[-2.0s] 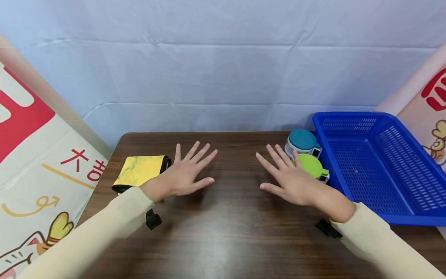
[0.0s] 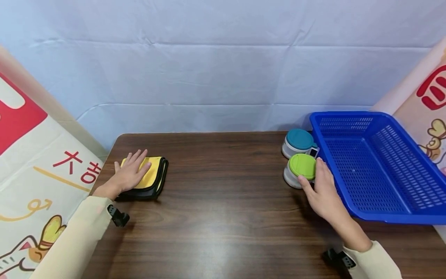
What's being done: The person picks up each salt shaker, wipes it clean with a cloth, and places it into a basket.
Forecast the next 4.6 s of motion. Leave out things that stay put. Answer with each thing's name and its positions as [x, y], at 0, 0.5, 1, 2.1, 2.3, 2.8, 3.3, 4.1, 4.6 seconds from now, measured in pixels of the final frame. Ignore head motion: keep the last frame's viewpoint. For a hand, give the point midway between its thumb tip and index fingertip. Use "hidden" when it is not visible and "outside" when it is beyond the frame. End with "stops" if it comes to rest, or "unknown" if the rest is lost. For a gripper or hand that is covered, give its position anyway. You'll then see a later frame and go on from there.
salt shaker with green lid: [300, 170] [300, 170] [293, 168] stops
right hand: [314, 167] [311, 167] [314, 166] [319, 174] [318, 174] [319, 176] [318, 176] stops

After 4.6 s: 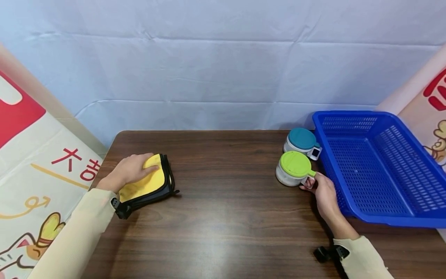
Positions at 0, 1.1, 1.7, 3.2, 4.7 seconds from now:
yellow cloth with black trim: [146, 182] [152, 180] [158, 178] [186, 183] [237, 194]
salt shaker with green lid: [293, 169] [290, 169] [283, 167] [261, 160] [248, 156]
left hand: [162, 161] [167, 158] [171, 160] [206, 165] [261, 178]
right hand: [317, 177] [318, 175] [313, 172] [291, 163] [275, 159]

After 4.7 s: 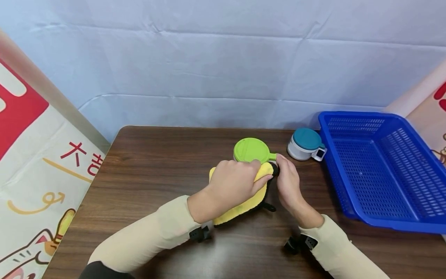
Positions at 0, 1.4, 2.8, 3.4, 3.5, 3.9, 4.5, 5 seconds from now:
yellow cloth with black trim: [240, 194] [237, 188] [215, 186] [211, 183] [211, 182] [210, 180] [204, 173] [203, 176]
salt shaker with green lid: [252, 155] [250, 152] [256, 159] [258, 161] [258, 162] [259, 162] [258, 160] [258, 158]
left hand: [264, 178] [261, 172] [238, 170] [233, 163] [233, 163] [231, 159] [225, 154] [225, 156]
right hand: [279, 159] [280, 160] [287, 163] [289, 164] [289, 164] [289, 163] [290, 162] [290, 160]

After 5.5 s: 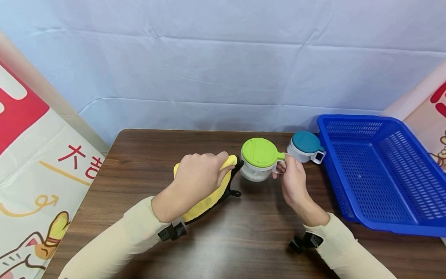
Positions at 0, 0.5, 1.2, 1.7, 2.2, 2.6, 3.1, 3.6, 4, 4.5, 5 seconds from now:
yellow cloth with black trim: [206, 188] [222, 194] [248, 195] [249, 188] [248, 188] [244, 189] [237, 191] [231, 191] [225, 191] [221, 190] [215, 186]
left hand: [231, 167] [248, 174] [274, 176] [273, 174] [271, 174] [268, 175] [260, 177] [254, 176] [250, 174] [246, 173] [239, 168]
right hand: [290, 162] [288, 161] [282, 157] [282, 156] [281, 158] [281, 159] [285, 162] [283, 161] [288, 162] [290, 163] [291, 165]

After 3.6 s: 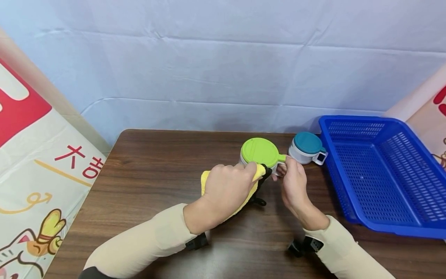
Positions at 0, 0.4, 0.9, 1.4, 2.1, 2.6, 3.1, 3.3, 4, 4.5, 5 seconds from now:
yellow cloth with black trim: [232, 191] [226, 191] [222, 190] [217, 187] [214, 182] [212, 177] [211, 177] [210, 177] [210, 173] [209, 169] [208, 170]
salt shaker with green lid: [259, 157] [262, 159] [264, 161] [264, 163] stops
left hand: [255, 176] [251, 175] [248, 174] [241, 169] [237, 160] [234, 156] [233, 157] [232, 157] [232, 153] [230, 149] [231, 153]
right hand: [285, 162] [290, 163] stops

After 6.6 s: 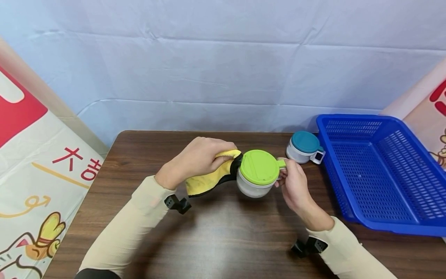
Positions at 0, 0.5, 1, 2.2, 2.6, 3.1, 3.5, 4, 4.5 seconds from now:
yellow cloth with black trim: [213, 173] [214, 171] [215, 169] [221, 166] [223, 166] [226, 166] [228, 166] stops
salt shaker with green lid: [258, 173] [257, 174] [255, 175] [254, 180] [253, 182] stops
left hand: [238, 158] [240, 155] [241, 153] [248, 150] [251, 150] [257, 152] [261, 152] [266, 153] [266, 154]

